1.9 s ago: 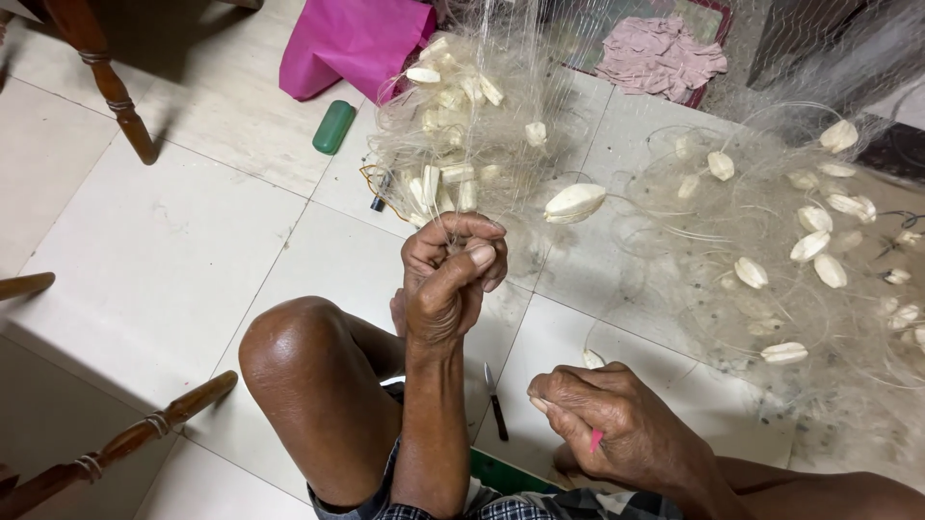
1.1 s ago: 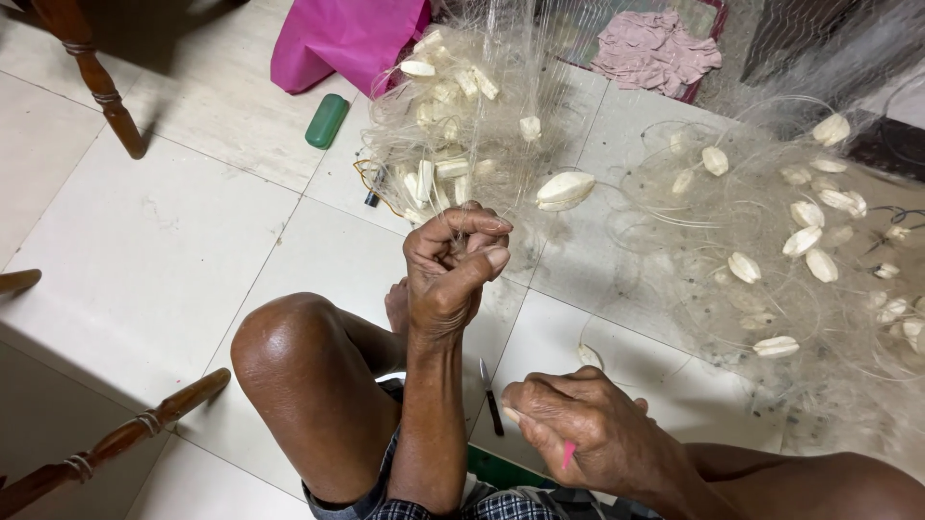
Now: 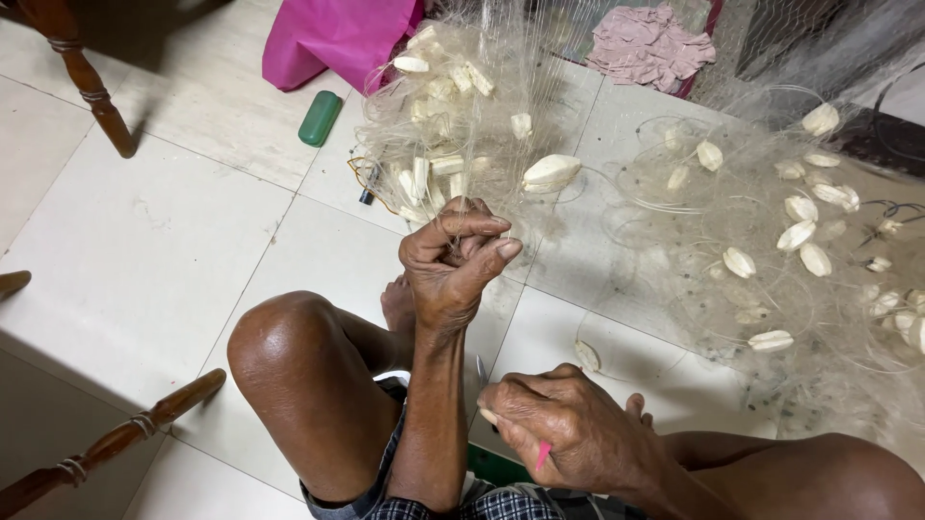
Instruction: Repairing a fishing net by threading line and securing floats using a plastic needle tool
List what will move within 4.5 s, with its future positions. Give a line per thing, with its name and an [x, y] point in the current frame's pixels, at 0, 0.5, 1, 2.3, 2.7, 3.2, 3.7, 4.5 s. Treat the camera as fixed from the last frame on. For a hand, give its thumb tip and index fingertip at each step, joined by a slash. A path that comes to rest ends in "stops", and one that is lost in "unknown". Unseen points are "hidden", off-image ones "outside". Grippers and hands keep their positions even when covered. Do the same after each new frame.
pink plastic netting needle: [543, 454] [579, 465] [818, 163] [557, 262] [533, 249] [523, 223] [558, 250] [634, 361]
translucent fishing net with floats: [468, 159] [461, 163] [458, 167] [488, 171] [493, 169] [491, 163] [472, 162] [472, 161]
white oval net float: [551, 173] [576, 189] [619, 209] [658, 219] [635, 217] [569, 195] [517, 198] [548, 206]
left hand: [513, 249]/[498, 233] [489, 240]/[483, 230] [473, 238]/[468, 225] [514, 243]/[511, 237] [522, 244]/[521, 238] [534, 235]/[528, 235] [510, 235]/[510, 235] [507, 236]/[505, 232]
right hand: [502, 423]/[490, 418] [521, 425]/[505, 431] [845, 158]/[791, 164] [541, 241]/[553, 227] [519, 238]/[540, 211] [509, 223]/[515, 208] [568, 265]/[547, 242] [656, 418]/[608, 327]

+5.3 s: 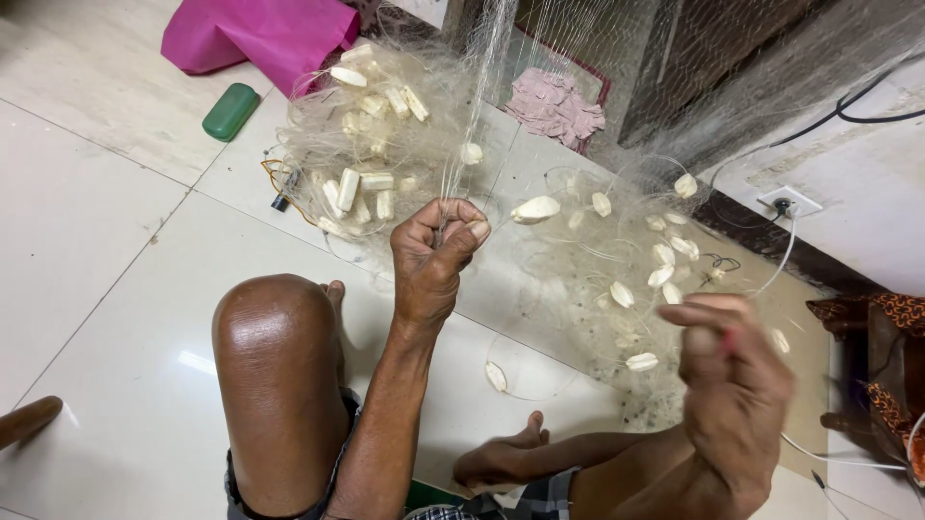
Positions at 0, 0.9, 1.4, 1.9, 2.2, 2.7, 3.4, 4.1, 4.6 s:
pink plastic netting needle: [727, 342] [719, 485] [530, 497] outside [491, 504] [509, 486] [504, 490] [507, 487] [673, 361]
translucent fishing net with floats: [460, 162] [449, 168] [461, 176] [465, 179] [455, 174] stops
white oval net float: [535, 209] [553, 227] [561, 233] [561, 235] [554, 225] [543, 221] [546, 218] [543, 216] [554, 209]
left hand: [480, 228]/[479, 224] [468, 231]/[463, 225] [482, 237]/[477, 232] [487, 245]/[479, 239] [461, 228]/[471, 228] [451, 225]/[472, 223] [468, 244]/[478, 231] [468, 236]/[472, 235] [478, 238]/[479, 236]
right hand: [698, 330]/[670, 320] [696, 463]/[678, 452] [517, 493]/[500, 479] [460, 517]/[441, 500] [478, 494]/[462, 486] [499, 480]/[484, 470] [496, 489]/[476, 470] [494, 481]/[480, 465] [688, 351]/[673, 353]

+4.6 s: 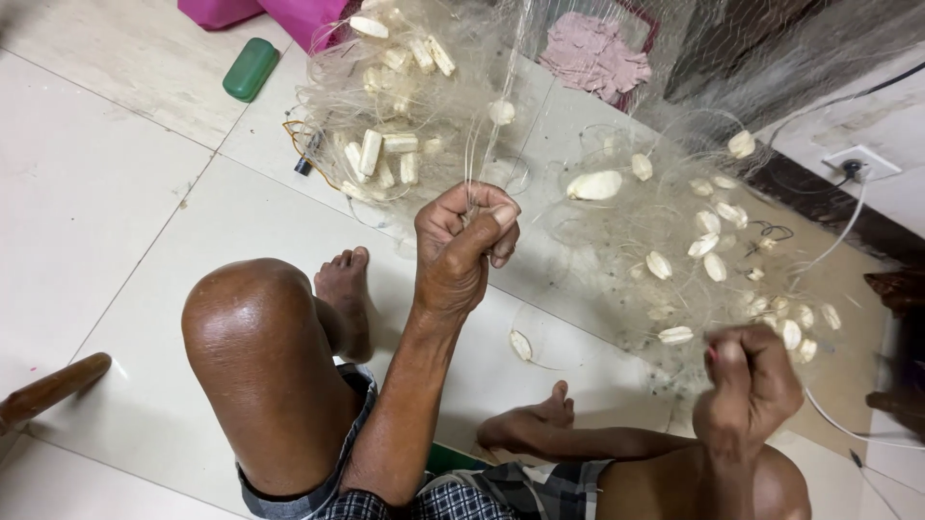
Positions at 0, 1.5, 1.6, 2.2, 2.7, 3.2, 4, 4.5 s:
pink plastic netting needle: [713, 355] [579, 239] [653, 273] [692, 232] [653, 259] [721, 276] [629, 234] [642, 223]
translucent fishing net with floats: [483, 147] [527, 145] [523, 143] [517, 144] [514, 142] [493, 141] [487, 146] [489, 148]
white oval net float: [594, 185] [536, 181] [554, 187] [556, 185] [531, 185] [534, 181] [519, 182] [524, 186]
left hand: [504, 216]/[505, 213] [546, 217]/[546, 218] [539, 220]/[541, 225] [533, 226]/[535, 229] [528, 223]/[528, 226] [507, 215]/[510, 219] stops
right hand: [731, 345]/[712, 346] [610, 228]/[611, 239] [710, 286]/[724, 271] [770, 202]/[761, 202] [725, 217]/[712, 210] [808, 252]/[799, 250] [550, 245]/[544, 255] [573, 222]/[560, 232]

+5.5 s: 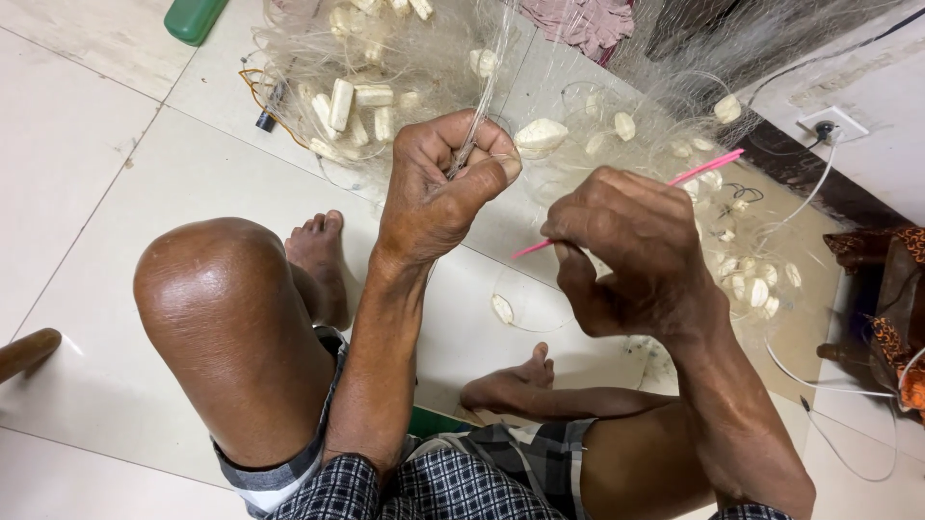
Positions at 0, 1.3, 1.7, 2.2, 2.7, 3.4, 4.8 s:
pink plastic netting needle: [629, 202] [762, 358] [785, 356] [576, 360] [521, 393] [530, 395] [548, 385]
translucent fishing net with floats: [488, 87] [444, 85] [444, 85] [450, 82] [451, 91] [440, 99] [432, 80]
white oval net float: [539, 137] [532, 135] [527, 134] [528, 130] [525, 136] [521, 137] [528, 122]
left hand: [508, 168]/[510, 173] [471, 172]/[471, 166] [469, 169]/[473, 164] [477, 158]/[478, 157] [473, 165]/[474, 164] [458, 172]/[459, 171] [441, 169]/[450, 145]
right hand: [564, 233]/[550, 238] [706, 358]/[688, 361] [817, 303]/[801, 349] [562, 349]/[578, 376] [501, 389]/[522, 403] [505, 386]/[532, 403] [525, 372]/[548, 398]

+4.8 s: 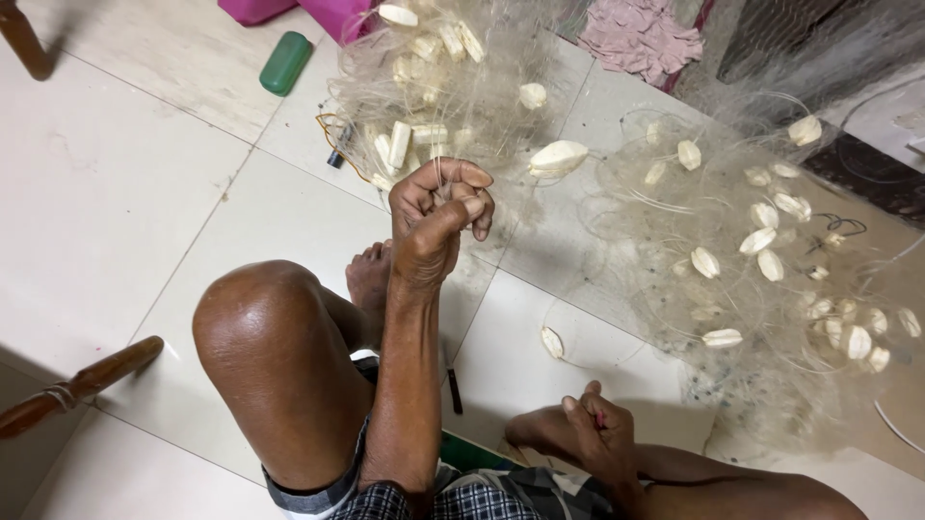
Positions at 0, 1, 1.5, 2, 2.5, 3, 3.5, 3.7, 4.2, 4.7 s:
pink plastic netting needle: [596, 420] [592, 421] [605, 414] [660, 410] [675, 407] [773, 328] [715, 290] [689, 289] [708, 284] [704, 269]
translucent fishing net with floats: [462, 123] [461, 120] [462, 122] [453, 114] [493, 122] [539, 147] [524, 148] [522, 143] [534, 144] [549, 147]
white oval net float: [558, 157] [565, 154] [566, 156] [545, 152] [604, 152] [687, 181] [644, 173] [655, 173] [659, 167] [648, 185]
left hand: [472, 205]/[481, 182] [470, 184]/[477, 181] [478, 177]/[484, 180] [443, 167]/[462, 162] [468, 177]/[495, 177] [541, 210]/[569, 208] [530, 204]/[559, 204] [534, 204]/[562, 204] [552, 206]/[577, 205] [558, 208]/[585, 208]
right hand: [570, 405]/[594, 434] [565, 407]/[590, 435] [578, 400]/[594, 429] [664, 373]/[650, 394] [682, 363]/[675, 386] [786, 320]/[749, 323] [686, 276]/[694, 272] [640, 279]/[639, 258] [645, 276]/[646, 263] [646, 254]/[650, 243]

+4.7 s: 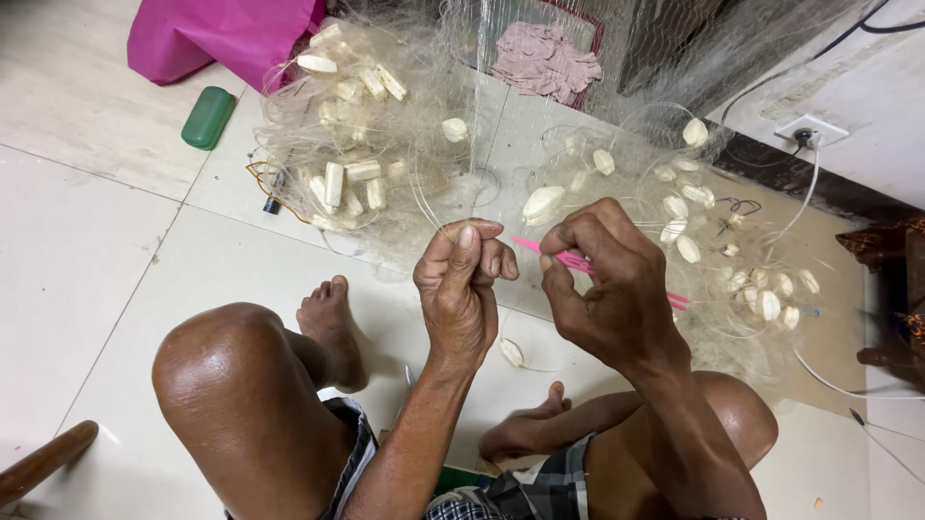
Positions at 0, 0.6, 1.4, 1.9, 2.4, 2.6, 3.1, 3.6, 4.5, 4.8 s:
pink plastic netting needle: [600, 272] [535, 255] hidden hidden [580, 259] [563, 255] [636, 243] [633, 226] [639, 202] [646, 200]
translucent fishing net with floats: [451, 181] [464, 182] [424, 176] [420, 177] [427, 179] [428, 179] [419, 172] [431, 172] [449, 176] [452, 176]
white oval net float: [542, 204] [557, 201] [529, 197] [532, 201] [540, 204] [536, 204] [524, 193] [538, 198] [552, 196] [562, 196]
left hand: [469, 234]/[493, 231] [493, 247]/[505, 241] [442, 233]/[454, 237] [437, 233]/[451, 243] [441, 241]/[457, 248] [443, 240]/[461, 248] [434, 231]/[454, 236] [440, 225]/[467, 235] [456, 239]/[479, 237] [470, 246]/[483, 240]
right hand: [552, 265]/[551, 255] [517, 251]/[519, 234] unknown

